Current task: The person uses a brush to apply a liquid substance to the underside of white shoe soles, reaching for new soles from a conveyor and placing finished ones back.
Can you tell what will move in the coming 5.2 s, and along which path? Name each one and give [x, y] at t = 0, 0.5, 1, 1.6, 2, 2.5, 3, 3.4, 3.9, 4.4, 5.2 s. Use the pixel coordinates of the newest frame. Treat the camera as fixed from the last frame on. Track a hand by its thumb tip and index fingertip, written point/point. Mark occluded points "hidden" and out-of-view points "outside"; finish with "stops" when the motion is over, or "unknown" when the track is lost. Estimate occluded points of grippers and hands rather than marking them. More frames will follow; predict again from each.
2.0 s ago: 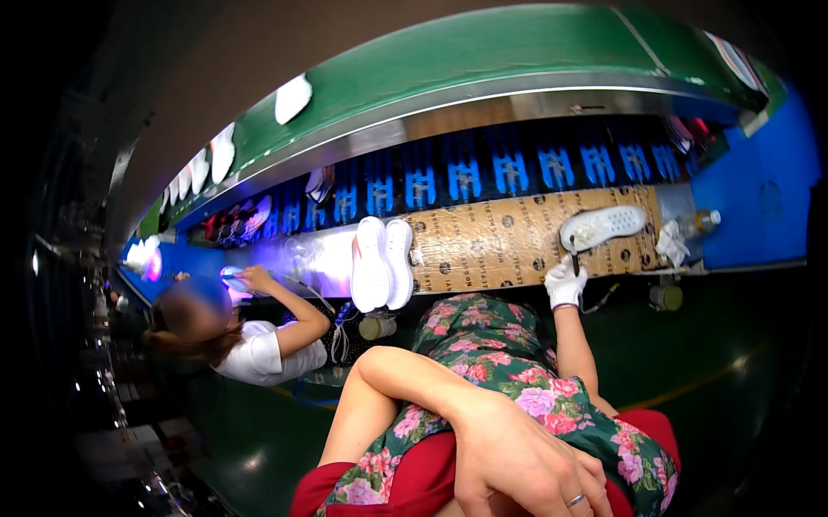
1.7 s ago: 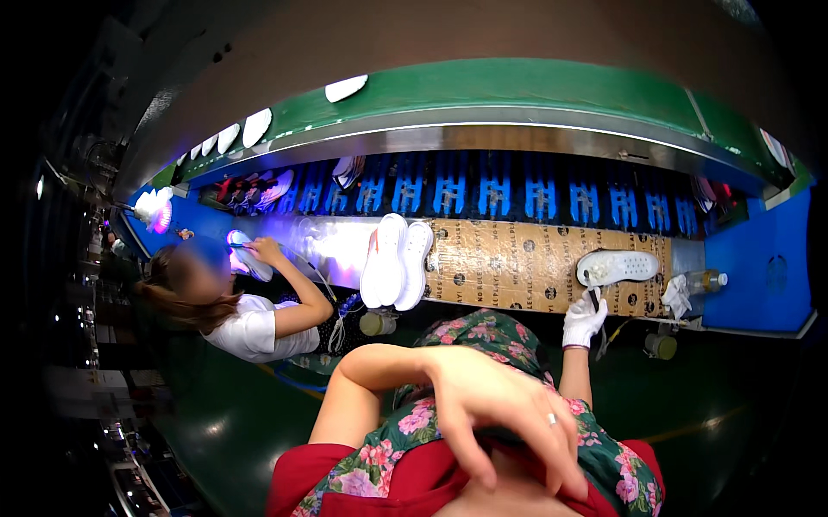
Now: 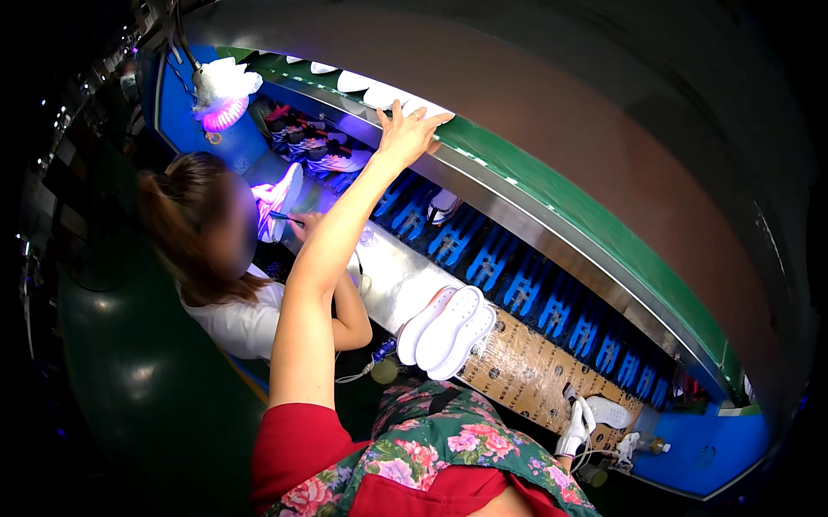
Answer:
brush with black handle and feed tube: [573, 399] [583, 421] [593, 416] [610, 397] [627, 401] [646, 398] [625, 403] [617, 401] [617, 399] [616, 396] [578, 415]
white shoe sole with orange stripe: [408, 103] [416, 111] [425, 120] [476, 336] [535, 404] [565, 394] [581, 414] [586, 418] [586, 420] [581, 422] [561, 419]
left hand: [434, 133]/[448, 109] [400, 101]/[407, 82] [413, 148]/[420, 134] [451, 264]/[436, 226] [542, 355]/[549, 360] [546, 358]/[579, 386] [563, 376]/[592, 409] [559, 377]/[597, 414] [552, 378]/[603, 409] [569, 394]/[588, 397] [540, 386]/[575, 393]
right hand: [577, 405]/[578, 401] [590, 422]/[592, 417] [600, 418]/[601, 414] [617, 406]/[618, 397] [633, 413]/[634, 404] [650, 412]/[653, 399] [625, 416]/[632, 404] [616, 415]/[625, 402] [614, 413]/[625, 402] [598, 422]/[613, 408] [571, 434]/[579, 424]

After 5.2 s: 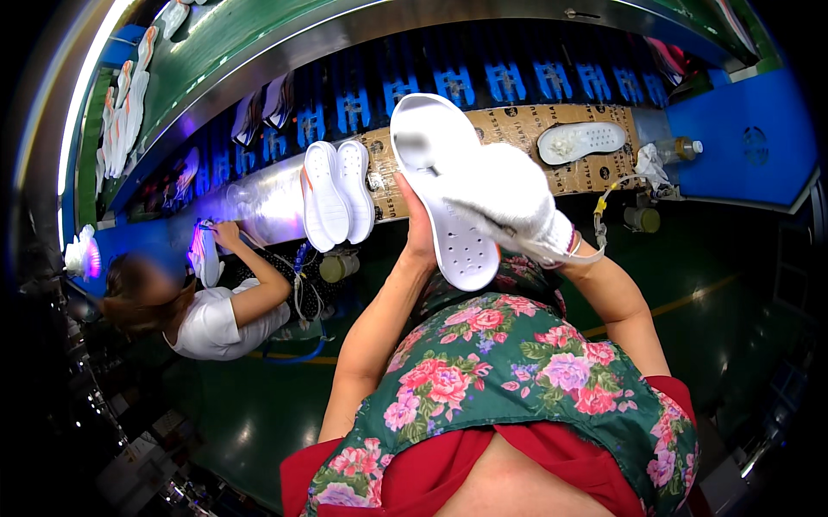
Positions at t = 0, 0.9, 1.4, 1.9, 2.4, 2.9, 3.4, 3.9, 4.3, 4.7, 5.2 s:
brush with black handle and feed tube: [440, 174] [407, 195] [403, 216] [393, 226] [380, 249] [384, 239] [392, 246] [440, 156] [432, 157] [407, 161] [383, 141]
white shoe sole with orange stripe: [442, 193] [359, 147] [355, 136] [356, 126] [382, 139] [419, 162] [423, 164] [406, 148] [422, 151] [392, 160] [383, 158]
left hand: [385, 176]/[464, 148] [311, 157]/[404, 135] [295, 144]/[387, 117] [291, 126]/[388, 101] [319, 105]/[414, 108] [403, 115]/[421, 138] [427, 121]/[422, 142] [358, 110]/[420, 103] [412, 151]/[436, 138] [323, 179]/[378, 136] [344, 180]/[401, 133]
right hand: [464, 203]/[445, 186] [425, 231]/[407, 219] [419, 240]/[403, 227] [414, 245]/[394, 237] [408, 269]/[387, 258] [408, 256]/[393, 253] [418, 256]/[398, 251] [458, 167]/[451, 150] [449, 168]/[439, 153] [429, 184]/[417, 167] [412, 178]/[392, 155]

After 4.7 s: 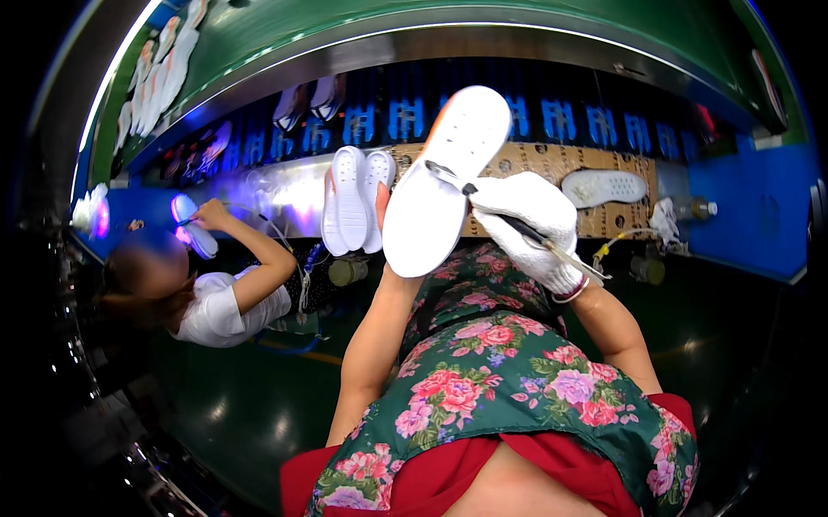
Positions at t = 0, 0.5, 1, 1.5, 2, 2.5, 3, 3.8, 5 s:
brush with black handle and feed tube: [471, 190] [460, 169] [449, 168] [444, 170] [446, 181] [431, 217] [443, 216] [433, 247] [422, 258]
white shoe sole with orange stripe: [444, 181] [435, 177] [443, 172] [442, 164] [420, 153] [405, 144] [402, 134] [429, 140] [445, 144]
left hand: [372, 186]/[435, 155] [395, 191]/[454, 156] [422, 194]/[479, 170] [415, 181]/[472, 156] [378, 174]/[444, 133] [363, 167]/[443, 131] [349, 165]/[441, 129] [341, 141]/[466, 133] [354, 124]/[479, 136]
right hand: [486, 215]/[481, 198] [477, 208]/[468, 185] [461, 201]/[461, 178] [464, 205]/[468, 171] [459, 221]/[458, 192] [450, 243]/[443, 218] [459, 254]/[448, 237] [453, 274]/[441, 266] [443, 283]/[429, 274]

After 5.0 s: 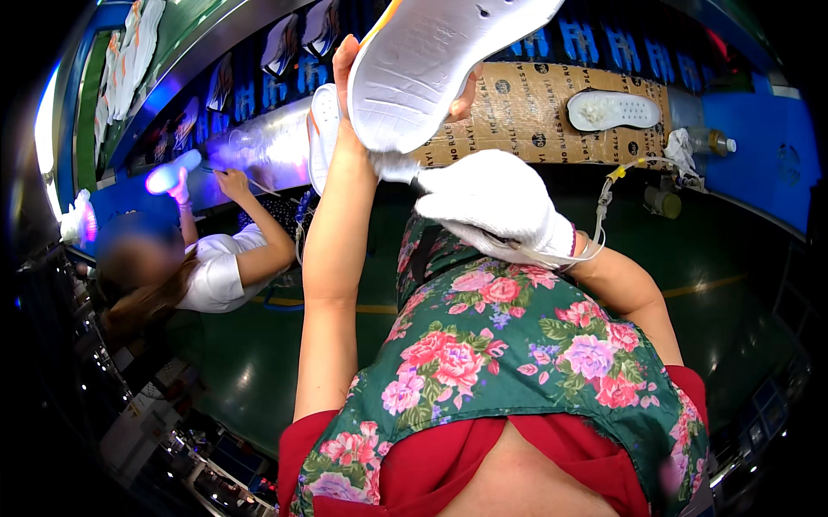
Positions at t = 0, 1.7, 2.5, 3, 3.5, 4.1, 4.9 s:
brush with black handle and feed tube: [420, 184] [506, 172] [540, 143] [554, 129] [559, 122] [468, 1] [552, 105]
white shoe sole with orange stripe: [433, 49] [359, 67] [317, 116] [239, 168] [248, 144] [448, 154] outside
left hand: [322, 40]/[473, 39] [312, 128]/[382, 68] [278, 162]/[373, 95] [249, 174]/[298, 137] [249, 166]/[318, 116] [422, 155]/[456, 120] outside
right hand: [449, 211]/[431, 201] [526, 177]/[521, 159] [562, 147]/[552, 131] [574, 131]/[570, 118] [581, 123]/[577, 110] [538, 7]/outside [573, 109]/[569, 95]

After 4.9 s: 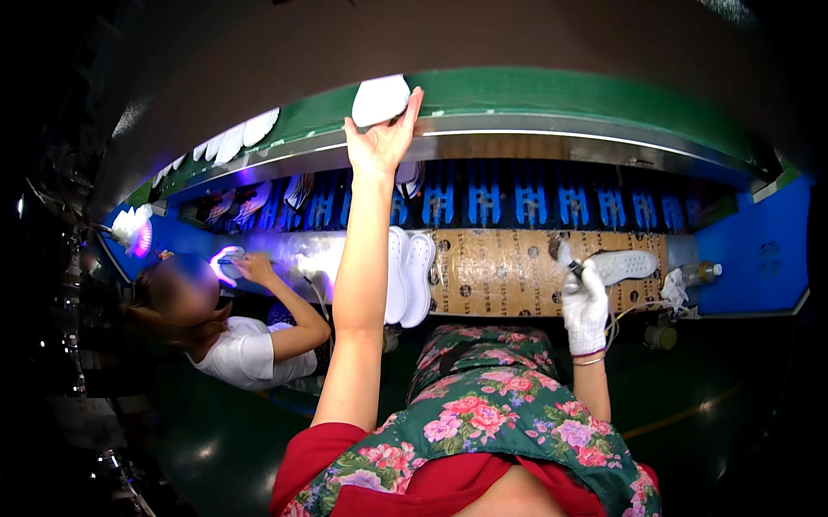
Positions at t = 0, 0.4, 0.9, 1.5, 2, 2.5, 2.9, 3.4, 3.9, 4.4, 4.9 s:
brush with black handle and feed tube: [576, 269] [546, 267] [527, 259] [507, 226] [450, 273] [483, 255] [482, 271] [488, 268] [469, 314] [467, 319] [483, 315]
white shoe sole with orange stripe: [380, 100] [370, 96] [357, 92] [357, 92] [357, 92] hidden hidden hidden hidden hidden hidden
white shoe sole with orange stripe: [260, 127] [252, 135] [244, 142] [266, 250] [434, 315] [473, 291] [493, 285] [478, 278] [450, 262] [434, 255] [446, 251]
left hand: [350, 116]/[400, 88] [366, 63]/[401, 52] [278, 138]/[270, 133] [231, 267]/[225, 261] [404, 269]/[433, 257] [423, 277]/[481, 257] [445, 272]/[492, 248] [428, 266]/[465, 238] [391, 261]/[469, 237] [371, 256]/[451, 229] [383, 236]/[463, 219]
right hand: [591, 271]/[588, 261] [561, 271]/[559, 260] [544, 259]/[541, 249] [524, 224]/[517, 214] [467, 282]/[458, 266] [497, 274]/[495, 257] [503, 293]/[495, 275] [500, 299]/[494, 284] [486, 330]/[478, 317] [477, 347]/[469, 340] [494, 340]/[489, 328]

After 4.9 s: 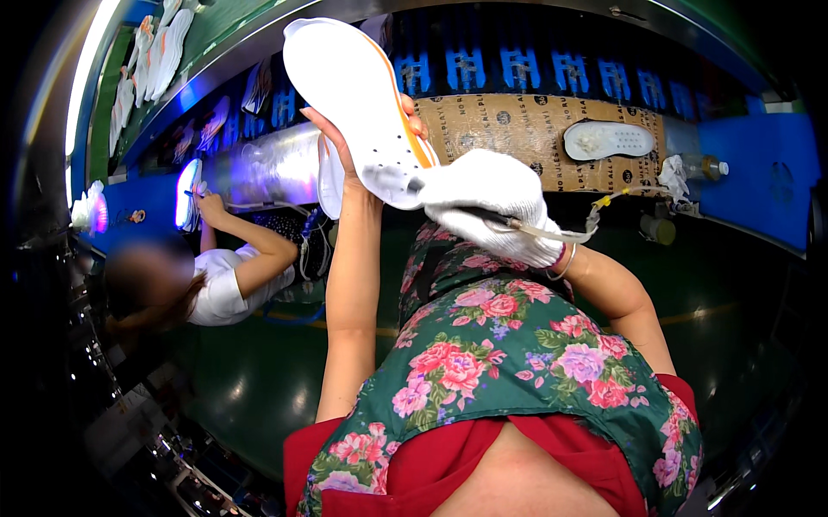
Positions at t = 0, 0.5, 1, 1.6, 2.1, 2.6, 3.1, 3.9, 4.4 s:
brush with black handle and feed tube: [418, 186] [393, 180] [373, 193] [431, 118] [392, 159] [488, 110] [487, 119] [423, 132] [403, 101]
white shoe sole with orange stripe: [365, 114] [395, 93] [428, 121] [460, 52] [457, 101] [443, 91] [457, 125] [414, 123] [447, 116]
left hand: [299, 116]/[393, 77] [332, 65]/[427, 68] [418, 75]/[444, 93] outside/[475, 34] [470, 46]/[473, 78] [404, 38]/[480, 63] [454, 116]/[486, 115] [351, 133]/[431, 99] [406, 142]/[476, 123]
right hand: [439, 217]/[425, 202] [409, 216]/[398, 200] [398, 225]/[375, 216] [442, 141]/[436, 115] [411, 180]/[393, 163] [517, 115]/[506, 93] [507, 131]/[505, 113] [440, 166]/[441, 135] [426, 159]/[425, 116]

